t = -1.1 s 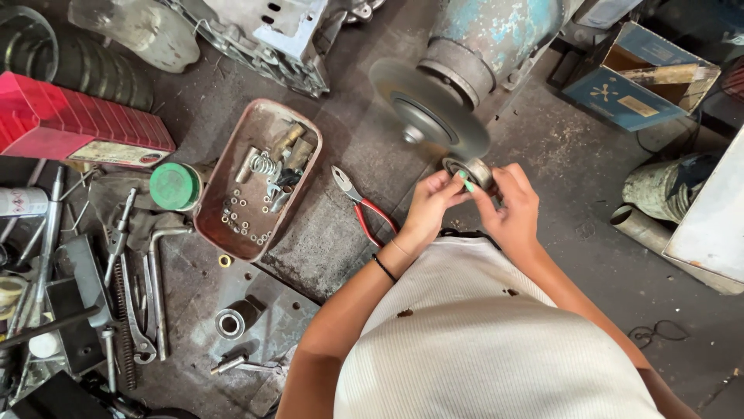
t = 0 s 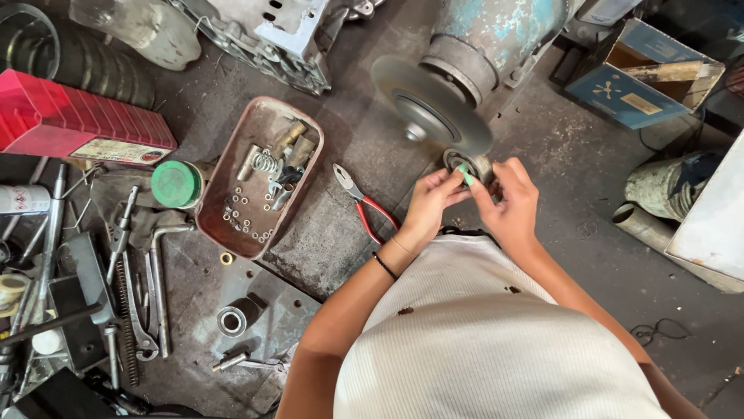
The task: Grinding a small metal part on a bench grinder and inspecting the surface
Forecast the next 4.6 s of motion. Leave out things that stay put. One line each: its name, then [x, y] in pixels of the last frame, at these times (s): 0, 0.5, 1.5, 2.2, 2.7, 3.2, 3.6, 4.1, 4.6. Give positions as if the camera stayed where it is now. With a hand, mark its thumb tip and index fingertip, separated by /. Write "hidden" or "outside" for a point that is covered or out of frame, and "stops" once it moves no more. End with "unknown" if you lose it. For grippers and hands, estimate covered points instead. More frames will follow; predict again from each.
round metal ball bearing: [468, 169] [478, 185] [478, 173] [480, 170] [482, 169] [480, 170] stops
left hand: [464, 164]/[466, 179] [469, 189]/[455, 191] [470, 174]/[454, 196] [474, 168]/[454, 193] [476, 167]/[459, 193] stops
right hand: [472, 178]/[485, 177] [486, 195]/[492, 181] [489, 186]/[498, 186] [490, 182]/[499, 185] [491, 180]/[501, 183] [485, 183]/[499, 186] stops

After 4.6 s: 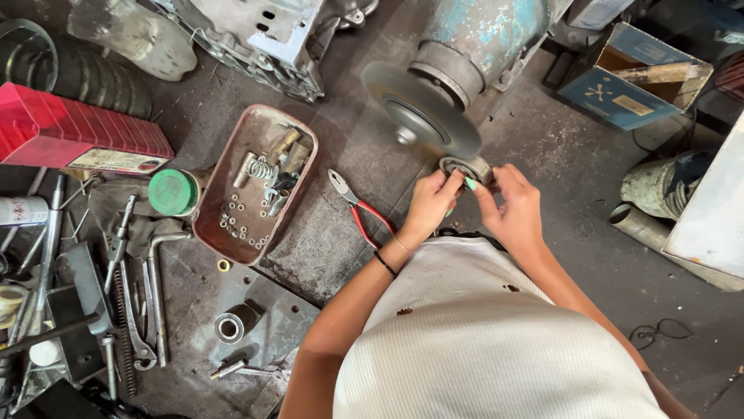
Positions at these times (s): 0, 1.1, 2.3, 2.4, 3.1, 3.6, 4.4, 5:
round metal ball bearing: [466, 172] [459, 172] [485, 208] [488, 208] [481, 175] [482, 171] [477, 178] [472, 171]
left hand: [463, 172]/[458, 197] [453, 170]/[452, 191] [493, 205]/[500, 180] [493, 222]/[498, 177] [490, 185]/[499, 177] [485, 177]/[494, 172] [479, 194]/[476, 186] [467, 185]/[477, 184]
right hand: [472, 184]/[486, 188] [465, 182]/[479, 185] [513, 216]/[504, 211] [519, 212]/[509, 210] [503, 186]/[500, 172] [499, 186]/[498, 170] [491, 172]/[490, 175] [486, 163]/[491, 176]

